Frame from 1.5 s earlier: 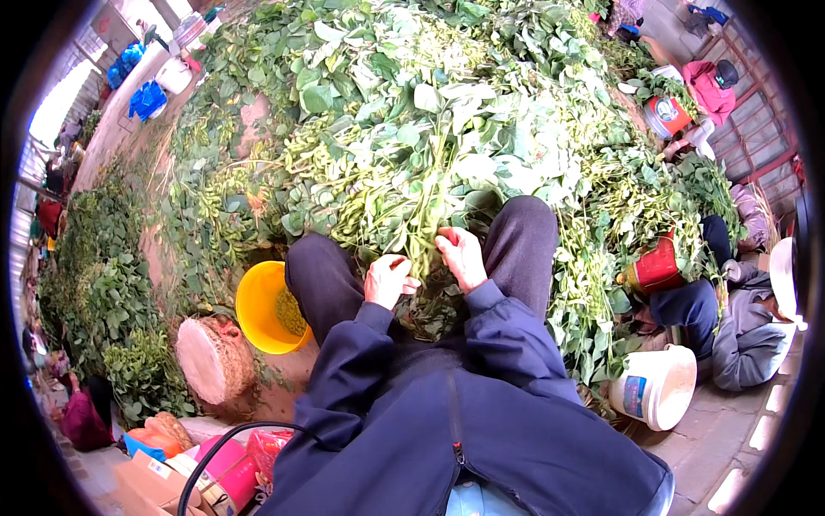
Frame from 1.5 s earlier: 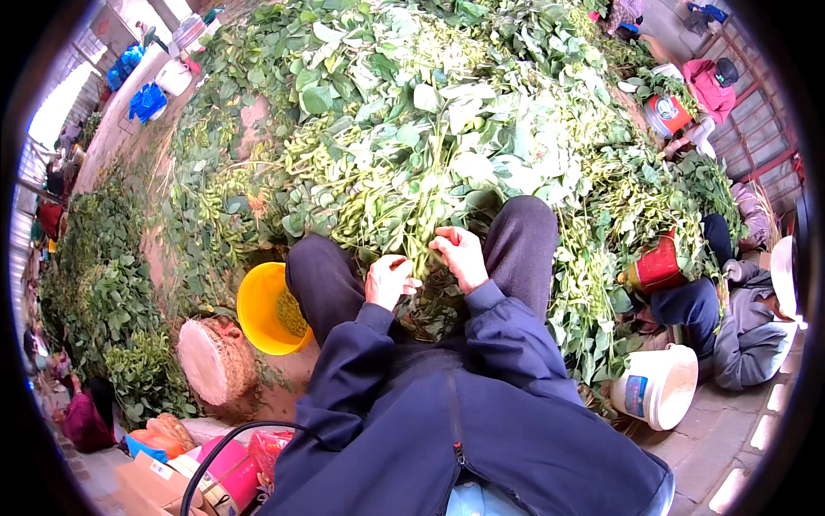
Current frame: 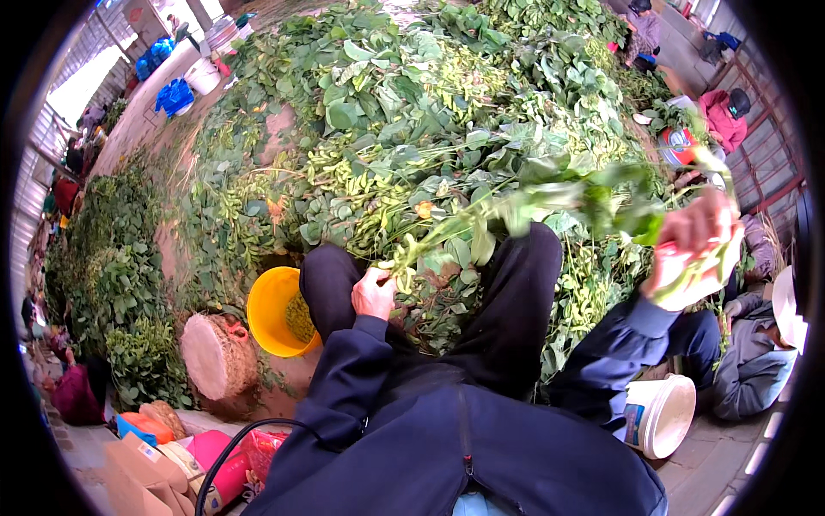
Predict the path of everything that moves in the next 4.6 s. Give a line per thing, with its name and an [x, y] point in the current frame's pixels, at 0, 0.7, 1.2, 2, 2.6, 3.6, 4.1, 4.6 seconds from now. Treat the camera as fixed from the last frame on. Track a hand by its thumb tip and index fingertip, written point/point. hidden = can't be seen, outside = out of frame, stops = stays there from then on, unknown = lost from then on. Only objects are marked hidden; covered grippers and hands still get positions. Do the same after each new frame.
leafy soybean stalk with pods: [451, 228] [390, 226] [413, 230] [370, 208] [410, 205] [433, 204] [422, 210] [419, 221]
leafy soybean branch: [632, 200] [483, 226] [473, 233] [474, 211] [448, 206] [501, 306] [469, 230] [468, 233]
left hand: [395, 279]/[389, 270] [390, 275]/[397, 270] [406, 287]/[407, 278] [360, 254]/[376, 248] [400, 283]/[423, 283] [415, 260]/[408, 246] [395, 273]/[410, 267] [429, 299]/[434, 288]
right hand: [728, 221]/[718, 216] [444, 272]/[443, 265] [425, 279]/[425, 277] [444, 260]/[448, 256] [418, 264]/[425, 273] [451, 282]/[443, 262] [436, 260]/[438, 274] [429, 271]/[441, 282]

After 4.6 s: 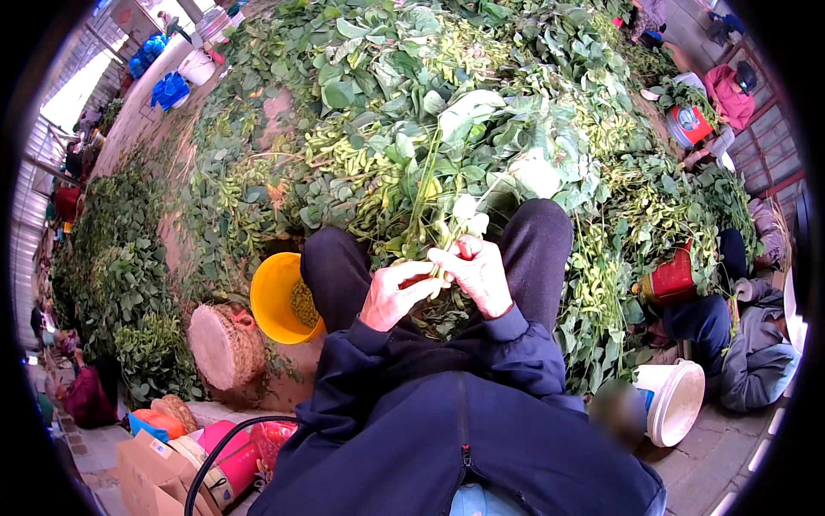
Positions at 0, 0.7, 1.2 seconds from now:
leafy soybean branch: [474, 212] [448, 207] [458, 208]
left hand: [434, 282]/[440, 271] [418, 263]/[427, 257] [403, 264]/[412, 246]
right hand: [434, 252]/[447, 264] [437, 276]/[439, 275] [435, 273]/[443, 273]

